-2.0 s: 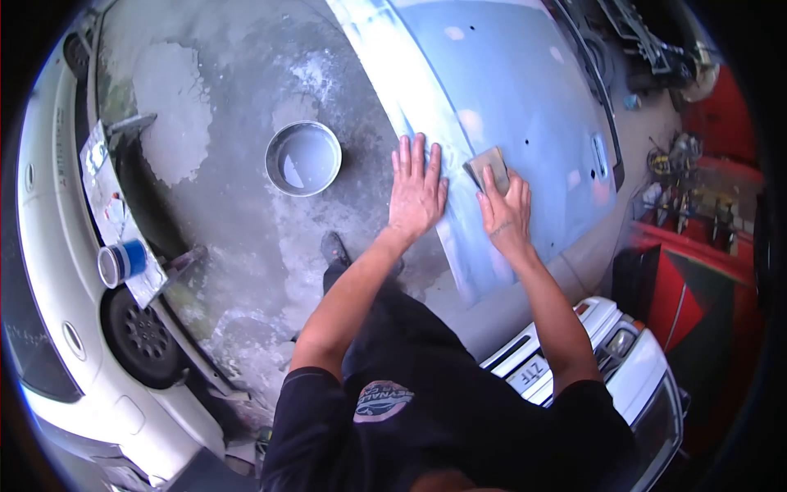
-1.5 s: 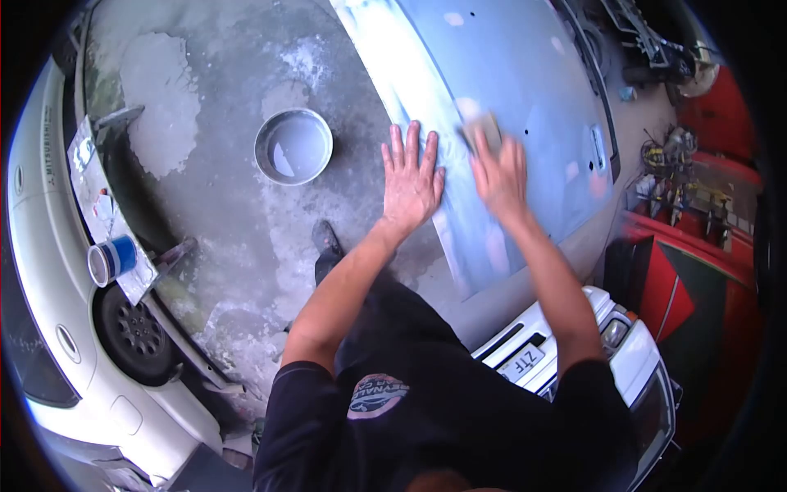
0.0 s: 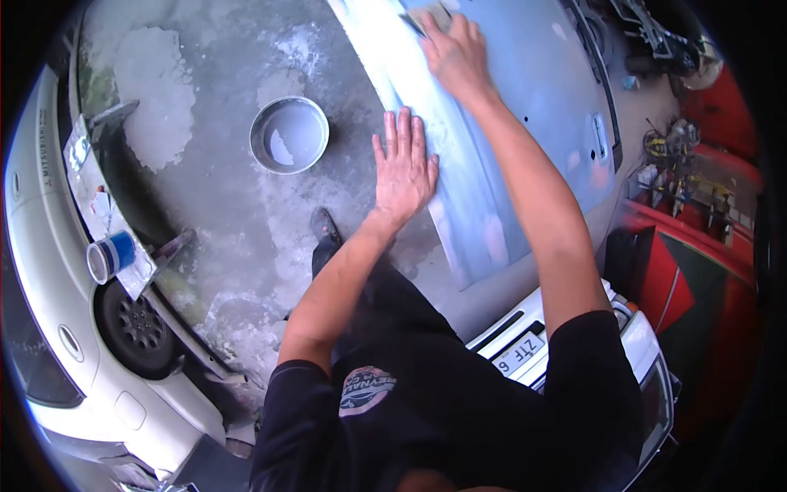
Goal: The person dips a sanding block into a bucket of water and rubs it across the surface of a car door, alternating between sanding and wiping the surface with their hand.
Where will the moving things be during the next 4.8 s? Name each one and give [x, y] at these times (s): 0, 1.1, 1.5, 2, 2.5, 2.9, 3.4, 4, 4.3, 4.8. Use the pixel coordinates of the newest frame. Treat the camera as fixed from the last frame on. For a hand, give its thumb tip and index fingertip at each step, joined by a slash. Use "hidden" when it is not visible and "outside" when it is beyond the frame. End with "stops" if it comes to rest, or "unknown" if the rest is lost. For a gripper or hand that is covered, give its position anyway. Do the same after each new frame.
tan sanding block: [446, 37] [494, 142] [478, 103] [484, 130] [491, 152] [483, 132] [501, 163] [479, 100] [492, 140] [491, 156]
right hand: [426, 41]/[424, 17] [477, 148]/[473, 121] [459, 105]/[455, 75] [470, 141]/[465, 111] [473, 144]/[465, 117] [467, 140]/[461, 113] [486, 160]/[485, 132] [464, 106]/[456, 76] [478, 150]/[475, 121] [476, 149]/[468, 122]

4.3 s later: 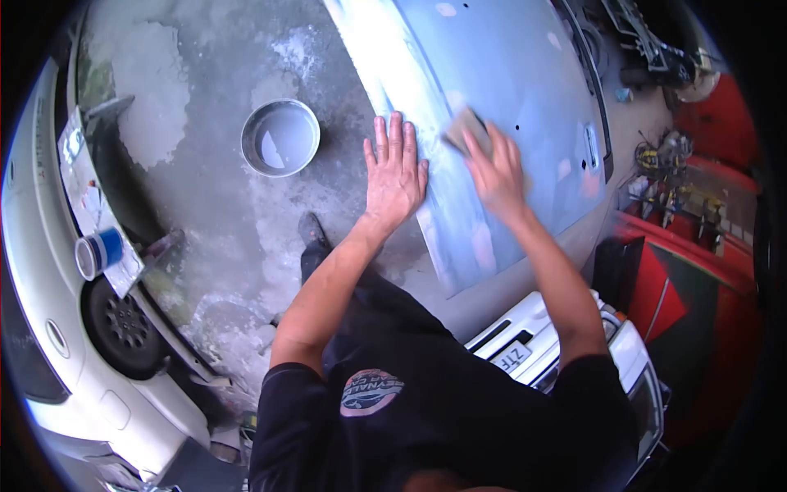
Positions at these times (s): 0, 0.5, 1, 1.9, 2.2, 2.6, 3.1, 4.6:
tan sanding block: [482, 148] [480, 163] [478, 161] [484, 168] [461, 96] [453, 41] [446, 57] [452, 121]
right hand: [468, 157]/[466, 128] [466, 156]/[458, 128] [464, 155]/[457, 125] [471, 164]/[465, 136] [449, 103]/[441, 73] [435, 45]/[422, 20] [426, 54]/[419, 26] [435, 121]/[432, 92]

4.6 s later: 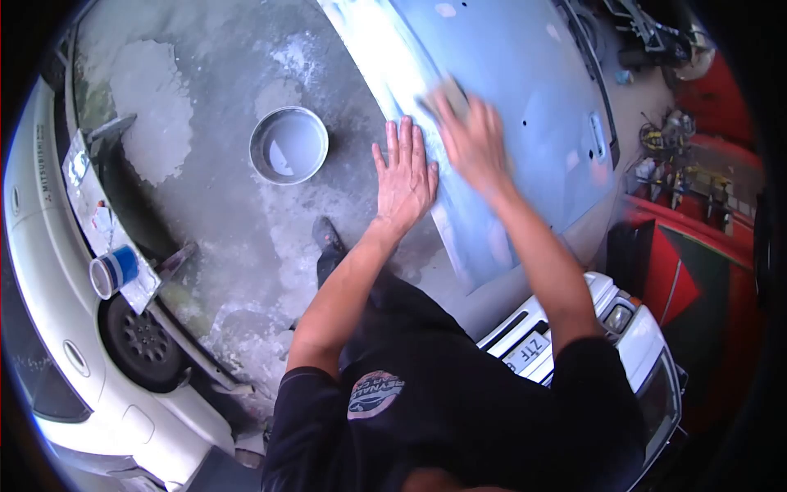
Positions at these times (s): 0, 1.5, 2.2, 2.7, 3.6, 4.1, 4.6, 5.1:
tan sanding block: [461, 123] [499, 162] [546, 292] [510, 327] [510, 316] [520, 306] [498, 204] [498, 222]
right hand: [445, 124]/[440, 95] [483, 155]/[479, 125] [536, 296]/[548, 280] [503, 328]/[512, 317] [505, 316]/[514, 303] [505, 309]/[521, 294] [486, 203]/[484, 177] [479, 224]/[480, 200]

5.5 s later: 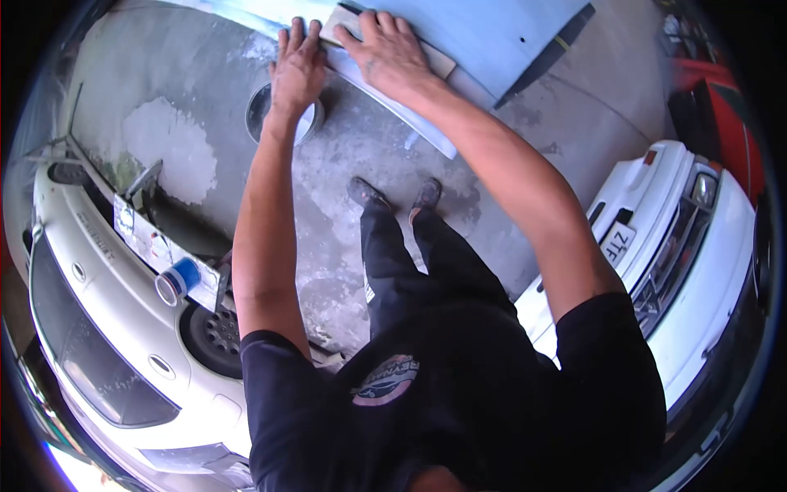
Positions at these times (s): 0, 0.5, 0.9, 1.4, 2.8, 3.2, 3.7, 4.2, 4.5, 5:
tan sanding block: [387, 43] [424, 64] [399, 44] [424, 59] [432, 80] [548, 223] [538, 242] [541, 256] [541, 256] [541, 227]
left hand: [321, 51]/[317, 20] [319, 56]/[318, 27] [322, 48]/[320, 20] [322, 57]/[320, 29] [327, 48]/[320, 23] [343, 3]/outside [534, 173]/[526, 121] [365, 35]/[318, 13] [454, 110]/[403, 68] [457, 166]/[438, 119]
right hand: [372, 50]/[349, 28] [397, 71]/[371, 47] [389, 52]/[359, 25] [395, 67]/[377, 40] [410, 86]/[384, 58] [539, 233]/[545, 212] [532, 247]/[539, 232] [537, 260]/[544, 243] [536, 258]/[542, 241] [534, 227]/[541, 210]

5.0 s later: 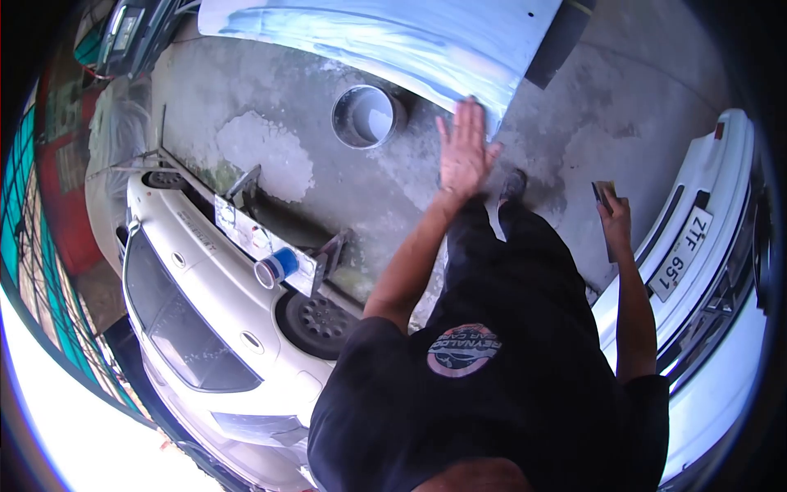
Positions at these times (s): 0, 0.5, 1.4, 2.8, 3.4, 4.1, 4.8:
tan sanding block: [606, 207] [613, 226] [533, 162] [405, 94] [425, 107] [424, 103] [466, 127]
left hand: [500, 144]/[473, 103] [424, 82]/[390, 63] [401, 100]/[390, 76] [336, 75]/[345, 52] [329, 79]/[345, 51] stops
right hand: [599, 206]/[605, 188] [607, 226]/[613, 209] [524, 175]/[513, 150] [391, 105]/[367, 81] [413, 121]/[392, 93] [411, 109]/[393, 84] [452, 132]/[435, 107]

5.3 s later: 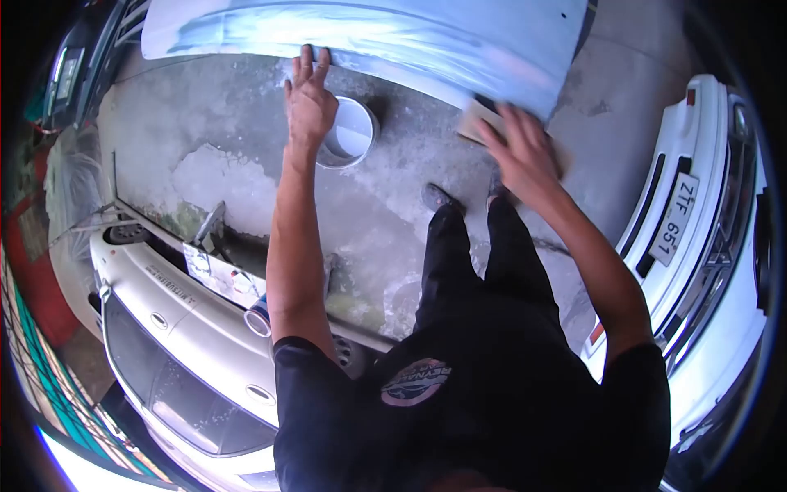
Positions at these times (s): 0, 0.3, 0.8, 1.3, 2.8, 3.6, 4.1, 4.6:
tan sanding block: [512, 138] [380, 74] [359, 67] [372, 69] [600, 239] [613, 261] [612, 252] [593, 198]
left hand: [318, 91]/[324, 51] [311, 84]/[320, 48] [285, 82]/[296, 47] [288, 85]/[295, 48] [462, 86]/[398, 52] [465, 101]/[413, 68] [569, 160]/[554, 121] [479, 168]/[466, 148]
right hand: [500, 146]/[483, 117] [374, 90]/[342, 67] [354, 86]/[320, 64] [364, 93]/[334, 72] [595, 243]/[601, 226] [609, 257]/[616, 242] [607, 248]/[616, 234] [592, 214]/[594, 185]

